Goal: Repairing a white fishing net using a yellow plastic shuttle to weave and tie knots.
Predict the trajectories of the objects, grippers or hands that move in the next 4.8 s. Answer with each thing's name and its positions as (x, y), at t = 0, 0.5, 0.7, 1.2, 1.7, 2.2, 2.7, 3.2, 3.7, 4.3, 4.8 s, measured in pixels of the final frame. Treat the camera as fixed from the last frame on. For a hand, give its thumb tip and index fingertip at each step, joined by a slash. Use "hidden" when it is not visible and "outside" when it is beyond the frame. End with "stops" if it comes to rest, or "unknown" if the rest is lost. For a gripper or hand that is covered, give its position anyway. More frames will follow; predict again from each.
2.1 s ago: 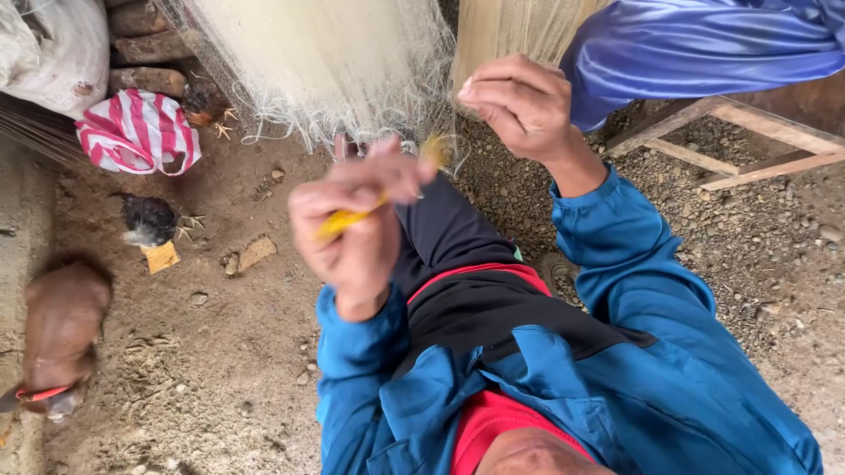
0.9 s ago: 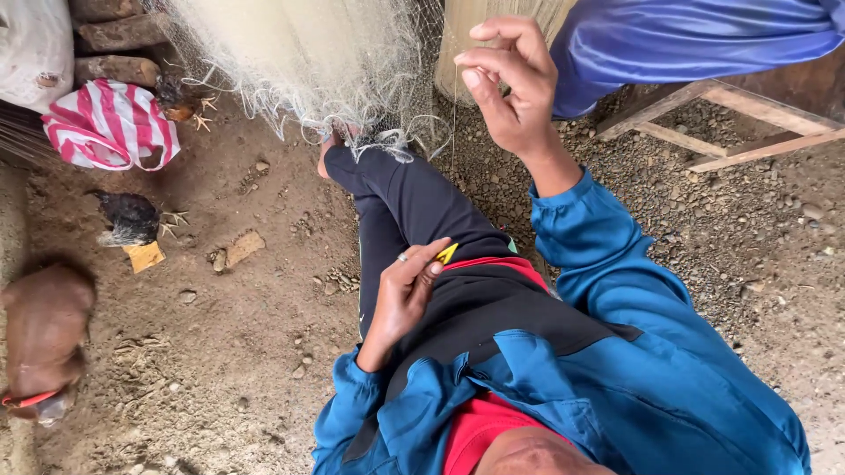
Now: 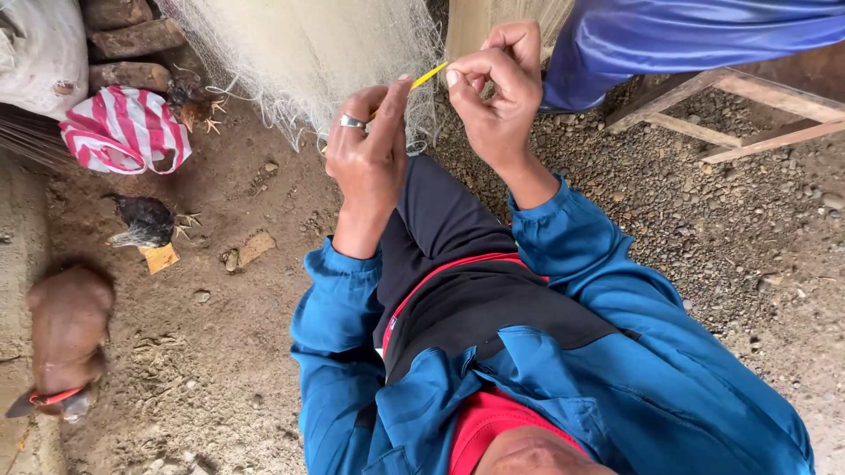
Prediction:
yellow plastic netting shuttle: (393, 102) (403, 105) (410, 107) (433, 72) (339, 57) (277, 156) (375, 107) (376, 119) (433, 179) (417, 227) (477, 264)
white fishing net: (317, 63) (322, 57) (320, 58) (287, 64) (303, 52) (315, 60) (312, 52) (311, 54) (307, 58) (315, 64) (321, 73)
left hand: (395, 101)/(405, 77) (406, 108)/(413, 91) (423, 108)/(431, 83) (436, 69)/(436, 59) (322, 57)/(336, 41) (274, 154)/(281, 136) (396, 97)/(410, 76) (401, 93)/(408, 82) (475, 177)/(481, 170) (413, 247)/(419, 216) (459, 280)/(483, 248)
right hand: (450, 73)/(455, 76) (454, 82)/(461, 84) (453, 86)/(461, 88) (435, 101)/(444, 101) (426, 71)/(430, 77) (463, 56)/(466, 56) (465, 59)/(461, 64) (456, 68)/(452, 68) (442, 88)/(439, 82) (446, 76)/(447, 77) (469, 87)/(465, 90)

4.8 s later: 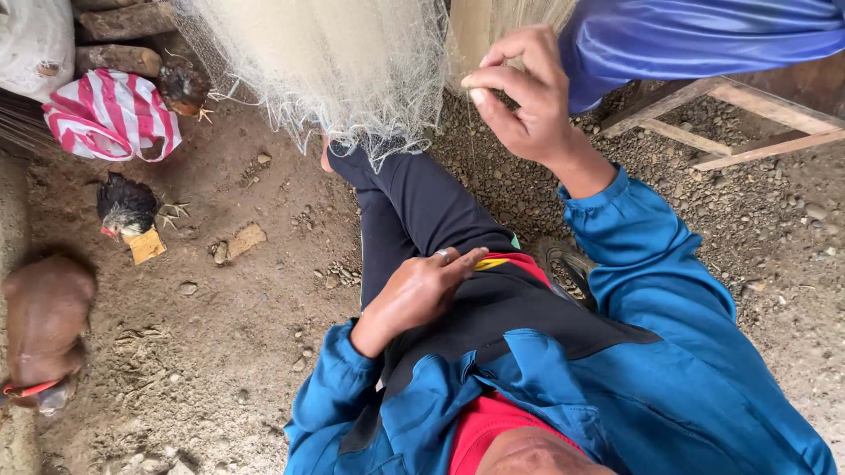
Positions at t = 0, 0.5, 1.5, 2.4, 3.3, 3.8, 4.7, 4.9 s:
yellow plastic netting shuttle: (478, 265) (347, 102) (429, 109) (522, 284) (409, 116) (431, 108) (428, 116) (417, 114)
white fishing net: (323, 66) (321, 59) (302, 53) (321, 79) (316, 68) (311, 63) stops
left hand: (459, 281)/(484, 249) (336, 130)/(335, 90) (445, 101)/(448, 82) (523, 282)/(533, 283) (412, 135)/(408, 106) (422, 127)/(425, 97) (419, 136)/(419, 107) (412, 124)/(422, 96)
right hand: (476, 85)/(471, 88) (487, 77)/(483, 84) (458, 102)/(446, 109) (444, 95)/(449, 102) (472, 65)/(470, 88) (481, 74)/(473, 82) (471, 89)/(459, 94) (460, 96)/(445, 103)

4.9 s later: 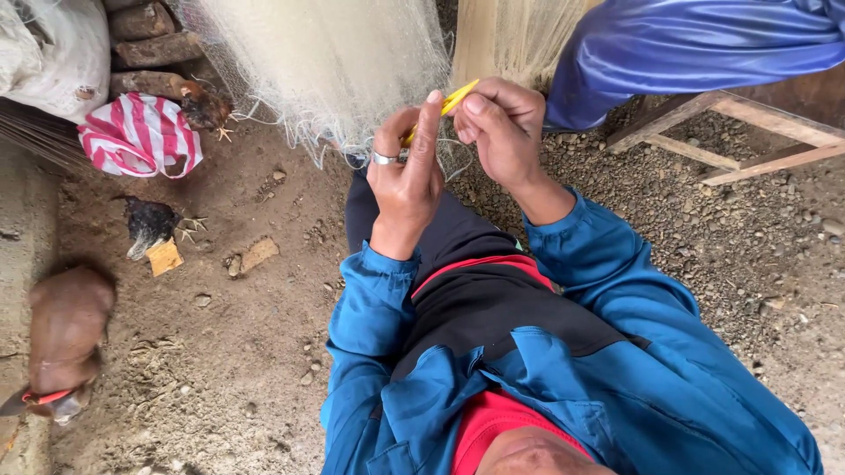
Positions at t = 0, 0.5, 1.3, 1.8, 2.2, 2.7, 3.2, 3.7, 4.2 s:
yellow plastic netting shuttle: (430, 117) (435, 98) (419, 95) (419, 98) (424, 96) (418, 98) (406, 102) (407, 163) (354, 260)
white fishing net: (330, 66) (335, 66) (325, 61) (327, 61) (339, 63) (341, 65) (329, 65) (317, 67) (320, 87)
left hand: (425, 128)/(436, 99) (437, 112)/(432, 88) (409, 112)/(419, 87) (415, 113)/(422, 90) (417, 105)/(431, 87) (412, 118)/(421, 92) (387, 106)/(404, 74) (414, 163)/(420, 162) (350, 256)/(362, 239)
right hand: (471, 101)/(457, 108) (462, 94)/(437, 109) (472, 59)/(443, 100) (463, 83)/(439, 106) (444, 83)/(433, 90) (483, 79)/(436, 108) (408, 132)/(404, 124) (409, 125)/(405, 114) (425, 107)/(419, 100)

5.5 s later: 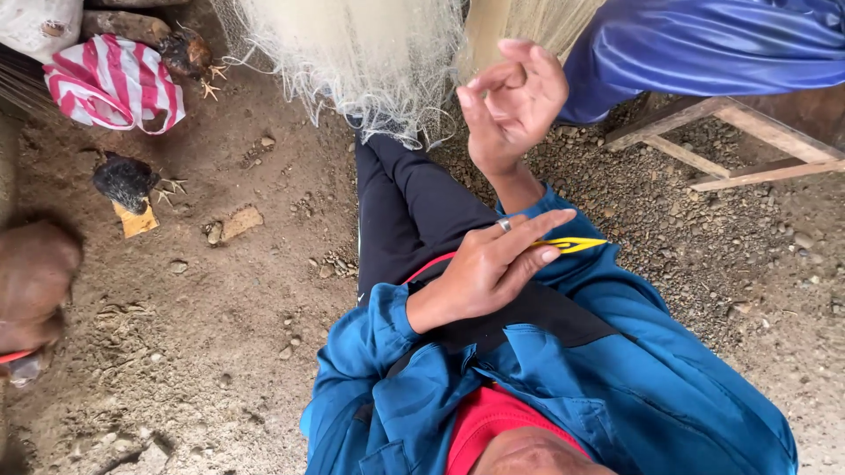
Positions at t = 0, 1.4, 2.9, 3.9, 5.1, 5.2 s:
yellow plastic netting shuttle: (548, 245) (427, 166) (510, 75) (441, 194) (452, 170) (433, 129)
white fishing net: (350, 59) (339, 49) (329, 26) (365, 38) stops
left hand: (551, 255)/(567, 214) (417, 188)/(428, 165) (493, 99)/(509, 57) (437, 212)/(444, 183) (439, 190)/(452, 168) (419, 143)/(427, 115)
right hand: (464, 92)/(540, 52) (527, 81)/(533, 87) (505, 104)/(506, 105) (509, 69)/(512, 66) (505, 73)/(510, 72) (504, 74)/(508, 73)

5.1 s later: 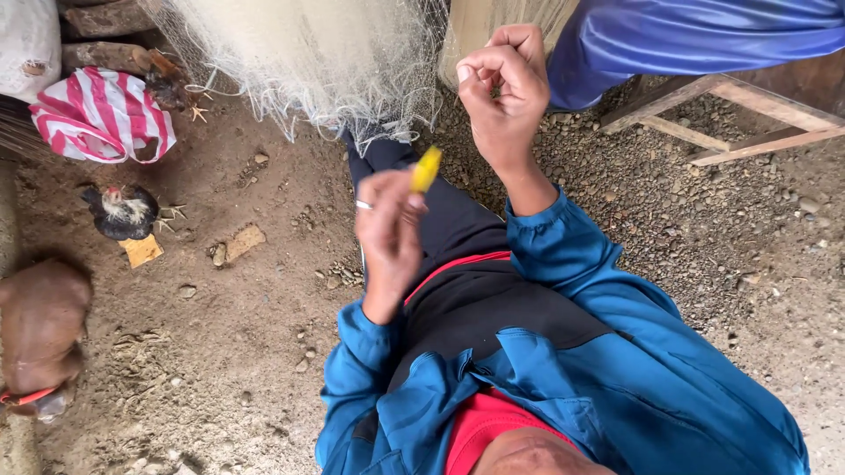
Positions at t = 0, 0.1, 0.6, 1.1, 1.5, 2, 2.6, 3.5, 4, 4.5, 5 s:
yellow plastic netting shuttle: (421, 177) (396, 138) (414, 101) (453, 85) (476, 54) (382, 94) (390, 109) (516, 270) (532, 278) (243, 276) (209, 155)
white fishing net: (317, 63) (314, 60) (314, 51) (322, 48) (318, 44) (314, 41) (313, 51) (327, 76) (336, 80) (324, 78) (305, 91)
left hand: (412, 198)/(421, 175) (385, 153)/(388, 126) (404, 115)/(418, 87) (447, 102)/(465, 71) (475, 54)/(470, 53) (404, 94)/(422, 70) (427, 92)/(450, 83) (531, 284)/(540, 276) (537, 286)/(546, 281) (217, 281)/(198, 273) (170, 173)/(154, 153)
right hand: (463, 73)/(467, 72) (462, 74)/(465, 73) (470, 80)/(474, 80) (476, 84)/(480, 89) (457, 88)/(469, 96) (458, 72)/(459, 73) (471, 69)/(469, 68) (456, 87)/(459, 88) (459, 77)/(463, 83) (473, 58)/(490, 60) (474, 41)/(485, 58)

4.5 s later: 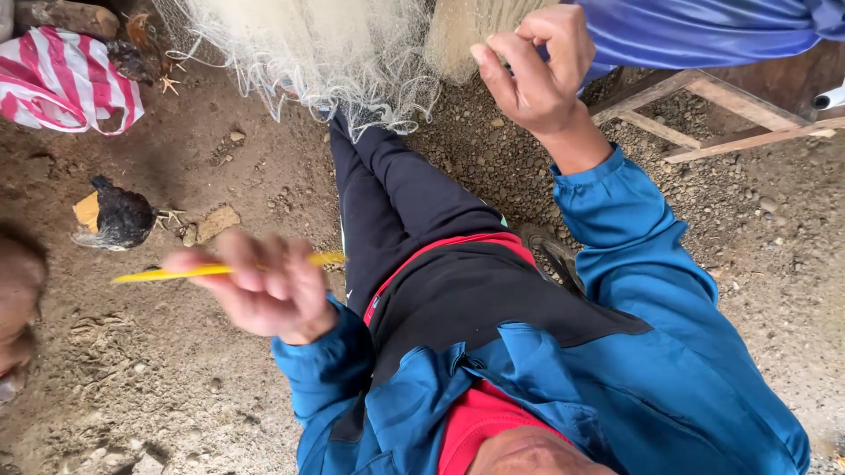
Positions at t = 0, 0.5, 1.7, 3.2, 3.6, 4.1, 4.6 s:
yellow plastic netting shuttle: (227, 268) (186, 134) (407, 95) (455, 215) (388, 108) (431, 95) (429, 98)
white fishing net: (317, 55) (296, 69) (321, 39) (326, 64) (323, 55) (313, 53) (305, 50)
left hand: (198, 273)/(177, 264) (143, 152)/(124, 130) (419, 92)/(425, 69) (444, 220)/(453, 185) (384, 128)/(386, 102) (422, 112)/(426, 85) (419, 114)/(419, 92)
right hand: (477, 42)/(495, 46) (481, 24)/(490, 43) (473, 72)/(456, 76) (463, 80)/(457, 65) (477, 57)/(468, 73) (484, 67)/(474, 78) (476, 73)/(466, 83)

